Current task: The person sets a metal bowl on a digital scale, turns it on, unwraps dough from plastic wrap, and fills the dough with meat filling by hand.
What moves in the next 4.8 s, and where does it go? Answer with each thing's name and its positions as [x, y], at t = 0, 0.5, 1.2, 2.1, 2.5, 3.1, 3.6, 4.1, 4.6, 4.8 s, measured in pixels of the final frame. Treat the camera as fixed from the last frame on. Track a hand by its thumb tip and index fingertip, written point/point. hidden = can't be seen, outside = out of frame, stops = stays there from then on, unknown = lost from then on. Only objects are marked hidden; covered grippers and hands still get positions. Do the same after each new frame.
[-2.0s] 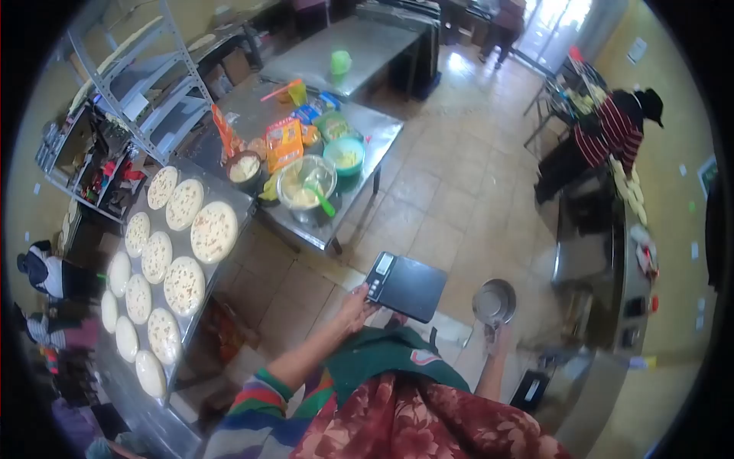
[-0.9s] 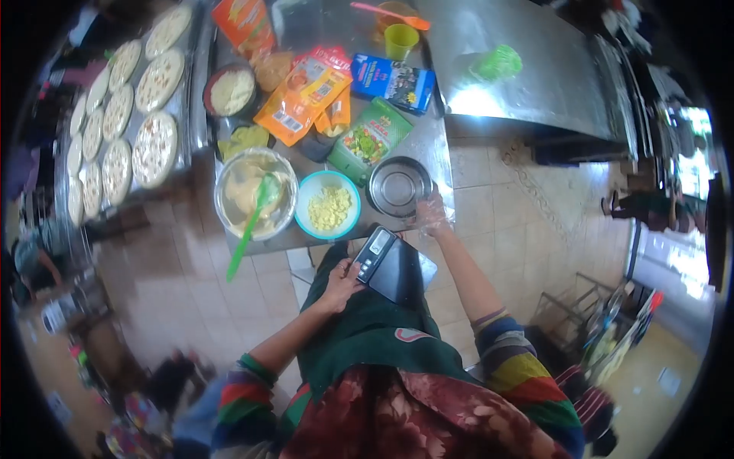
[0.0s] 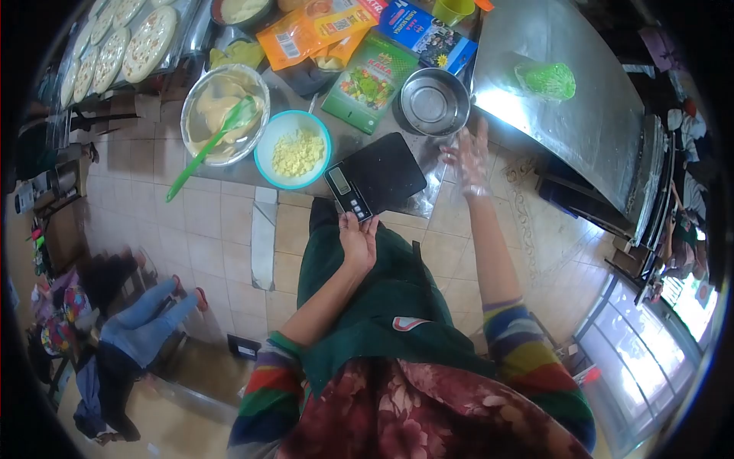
black digital scale: [376, 176] [400, 169] [397, 185] stops
small metal bowl: [434, 102] [434, 102] [443, 106] [407, 152] stops
left hand: [348, 212]/[354, 209] [401, 218]/[409, 224] [378, 214]/[388, 214] [365, 206]/[337, 187] [393, 204]/[335, 191] [403, 201]/[366, 197] [405, 196]/[365, 197] [404, 197]/[364, 197] [404, 194]/[364, 197] [402, 196]/[358, 201]
right hand: [460, 132]/[474, 124] [438, 173]/[444, 155] [468, 128]/[469, 112] [459, 169]/[464, 153] [450, 199]/[451, 187] [446, 216]/[444, 205] [446, 224]/[443, 214] [449, 228]/[445, 218] [445, 230]/[442, 221] [451, 227]/[449, 217]

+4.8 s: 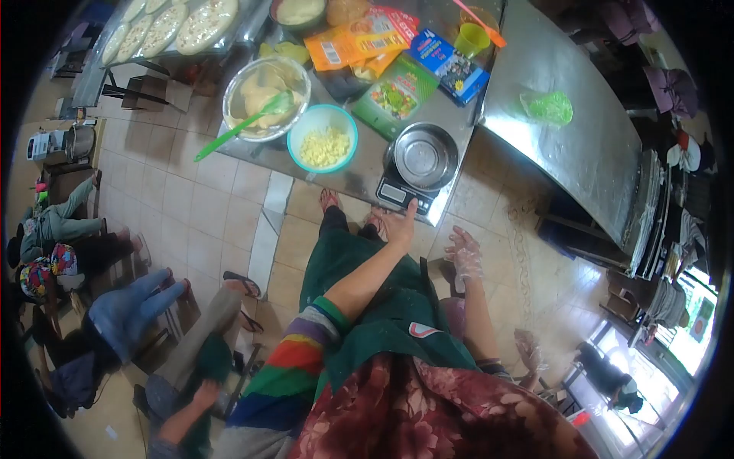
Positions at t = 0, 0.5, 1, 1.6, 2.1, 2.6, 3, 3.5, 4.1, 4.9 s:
clear plastic bag of tan filling: [346, 10] [346, 10] [347, 1] outside [383, 5] [408, 176] [426, 284] [424, 287] [437, 307] [406, 289]
left hand: [413, 204]/[370, 204] [362, 223]/[372, 223] [252, 80]/[274, 82] outside outside [391, 178]/[404, 157] [390, 283]/[419, 243] [414, 293]/[413, 252] [419, 326]/[444, 324] [398, 311]/[405, 296]
right hand: [456, 237]/[454, 228] [446, 67]/[443, 60] outside outside outside [480, 177]/[458, 144] [482, 314]/[470, 279] [454, 328]/[464, 291] [438, 329]/[461, 295] [413, 318]/[429, 273]

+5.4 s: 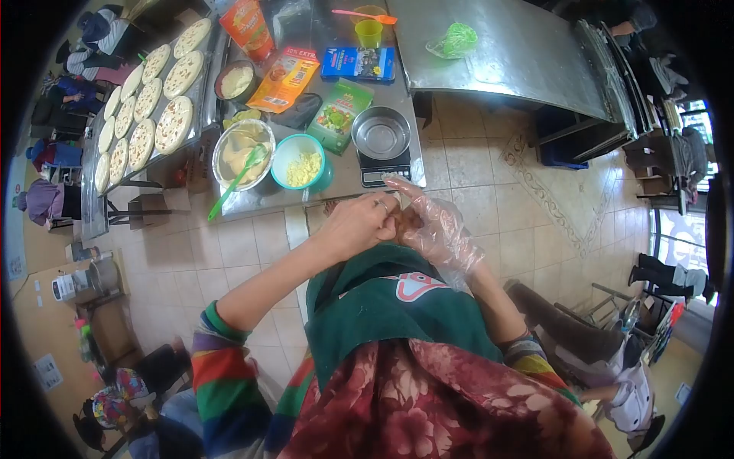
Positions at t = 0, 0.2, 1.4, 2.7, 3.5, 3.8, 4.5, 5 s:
clear plastic bag of tan filling: [400, 224] [405, 226] [392, 230] [392, 209] [382, 215] [373, 221] [367, 211] [369, 214]
left hand: [391, 226]/[390, 210] [393, 230]/[395, 213] [390, 232]/[387, 235] [395, 220]/[395, 227] [381, 231]/[376, 234] [372, 230]/[375, 235] [367, 224]/[362, 227] [371, 225]/[371, 231]
right hand: [403, 231]/[393, 181] [414, 226]/[403, 180] [407, 232]/[395, 204] [407, 229]/[405, 216] [388, 241]/[384, 229] [383, 238]/[385, 228] [374, 237]/[374, 226] [379, 233]/[381, 221]

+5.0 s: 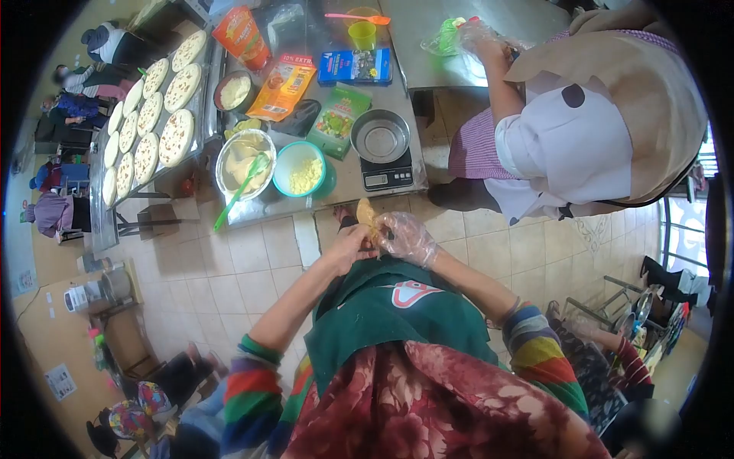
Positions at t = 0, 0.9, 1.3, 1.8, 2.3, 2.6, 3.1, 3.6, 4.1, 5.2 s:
clear plastic bag of tan filling: [369, 219] [373, 206] [367, 217] [374, 207] [377, 206] [375, 215] [373, 206] [377, 206] [368, 209] [354, 209]
left hand: [372, 229]/[373, 235] [368, 223]/[361, 216] [366, 224]/[371, 228] [368, 226]/[360, 224] [374, 223]/[364, 225] [377, 225]/[375, 231] [375, 223]/[366, 218] [371, 220]/[363, 219] [370, 220]/[365, 216] [359, 221]/[365, 225]
right hand: [380, 238]/[381, 226] [378, 233]/[377, 224] [376, 231]/[379, 220] [376, 230]/[375, 218] [379, 233]/[380, 222] [381, 240]/[381, 229] [382, 233]/[383, 220] [377, 225]/[375, 219] [377, 226]/[378, 215] [368, 224]/[365, 214]

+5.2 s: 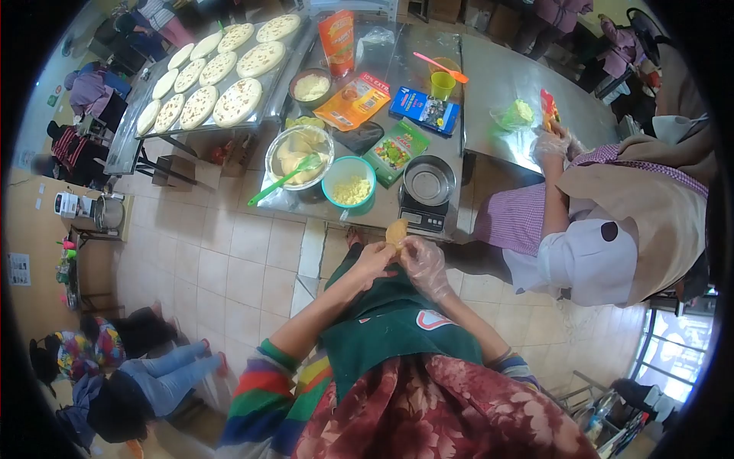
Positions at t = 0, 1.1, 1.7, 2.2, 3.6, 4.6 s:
clear plastic bag of tan filling: [396, 235] [388, 238] [402, 248] [406, 248] [417, 231] [414, 148]
left hand: [396, 247]/[399, 252] [396, 247]/[402, 249] [393, 258]/[387, 260] [401, 256]/[403, 259] [411, 251]/[408, 238] [388, 115]/[389, 102]
right hand: [405, 252]/[405, 242] [404, 251]/[405, 239] [410, 259]/[411, 251] [411, 261]/[414, 251] [434, 227]/[428, 224] [450, 168]/[445, 131]

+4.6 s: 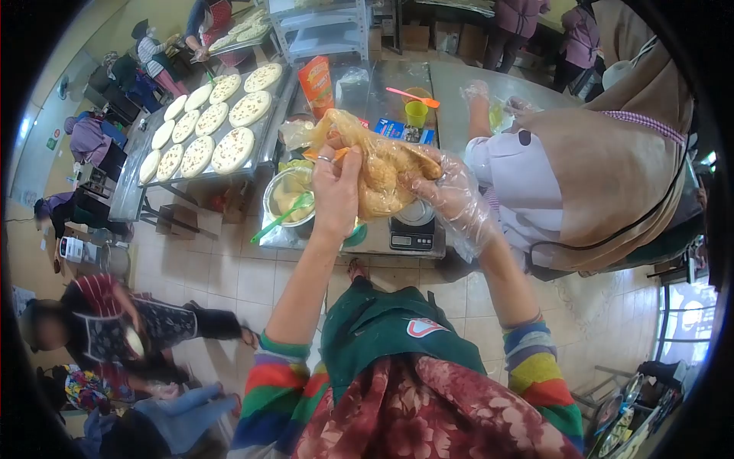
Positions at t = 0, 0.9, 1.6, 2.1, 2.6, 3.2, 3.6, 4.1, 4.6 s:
clear plastic bag of tan filling: [376, 170] [388, 212] [398, 237] [362, 256] [298, 278] [281, 287] [272, 283] [210, 281] [202, 279]
left hand: [352, 147]/[353, 136] [364, 160]/[367, 156] [385, 215]/[385, 219] [349, 252]/[348, 253] [298, 279]/[302, 278] [264, 284]/[267, 286] [253, 264]/[260, 266] [188, 281]/[187, 285] [149, 296]/[152, 300]
right hand: [406, 181]/[400, 152] [411, 229]/[408, 214] [413, 259]/[405, 242] [371, 238]/[369, 246] [302, 273]/[303, 272] [295, 273]/[289, 273] [282, 287]/[288, 285] [232, 276]/[233, 274] [248, 283]/[249, 283]

